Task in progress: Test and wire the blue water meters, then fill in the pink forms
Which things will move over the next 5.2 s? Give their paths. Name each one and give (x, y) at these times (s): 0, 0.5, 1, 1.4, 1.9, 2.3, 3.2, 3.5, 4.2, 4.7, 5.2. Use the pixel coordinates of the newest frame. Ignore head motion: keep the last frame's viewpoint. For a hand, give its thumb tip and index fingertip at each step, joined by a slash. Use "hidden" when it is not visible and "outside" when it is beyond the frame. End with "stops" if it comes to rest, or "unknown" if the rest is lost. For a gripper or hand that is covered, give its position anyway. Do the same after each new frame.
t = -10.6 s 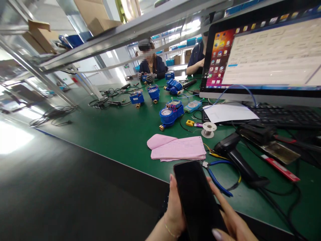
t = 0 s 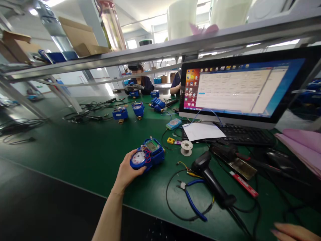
blue water meter with exposed circuit board: (148, 155) (143, 175) stops
black barcode scanner: (210, 176) (210, 176) (207, 172) (212, 168) (215, 172) stops
test cable with green and yellow clips: (193, 175) (193, 175) (193, 175) (193, 175) (193, 173) (187, 193) outside outside outside outside outside
left hand: (145, 165)/(137, 150) (135, 189)/(131, 165) (146, 212)/(146, 210) (174, 233)/(180, 237) (178, 235)/(186, 240) (174, 213)/(172, 196) outside outside outside/(139, 210) (164, 229)/(161, 223) (155, 204)/(147, 197)

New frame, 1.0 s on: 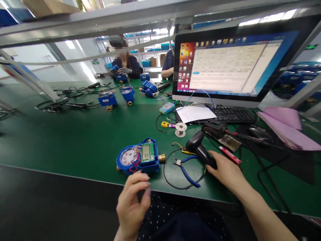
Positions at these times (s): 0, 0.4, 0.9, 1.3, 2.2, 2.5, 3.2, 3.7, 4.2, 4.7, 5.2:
black barcode scanner: (200, 149) (205, 145) (207, 147) stops
test cable with green and yellow clips: (187, 151) (187, 151) (187, 151) (185, 166) (166, 219) (148, 237) (127, 230) (169, 226) (153, 210) (142, 195) (152, 186)
left hand: (147, 187)/(147, 186) (174, 200)/(180, 202) (178, 201)/(185, 204) (173, 184)/(171, 171) (166, 215)/(170, 209) (146, 217)/(141, 213) (140, 218)/(140, 186) (166, 197)/(163, 193) (156, 178)/(148, 174) (139, 160)/(136, 160) (145, 158)/(145, 157)
right hand: (209, 164)/(209, 153) (210, 160)/(210, 156) (208, 163)/(208, 164) (213, 188)/(212, 190) (202, 207)/(199, 200) (190, 168)/(189, 167) (194, 161)/(193, 161) (166, 188)/(160, 181) (160, 175)/(157, 176) (185, 179)/(182, 177) (186, 181)/(184, 179)

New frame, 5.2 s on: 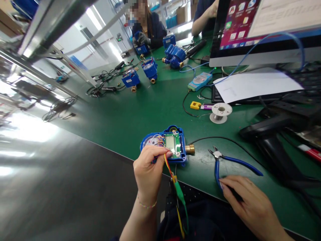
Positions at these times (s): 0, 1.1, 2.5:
test cable with green and yellow clips: (178, 187) (181, 187) (188, 193)
left hand: (168, 153)/(168, 154) (169, 154)/(168, 155) (170, 161)/(170, 162)

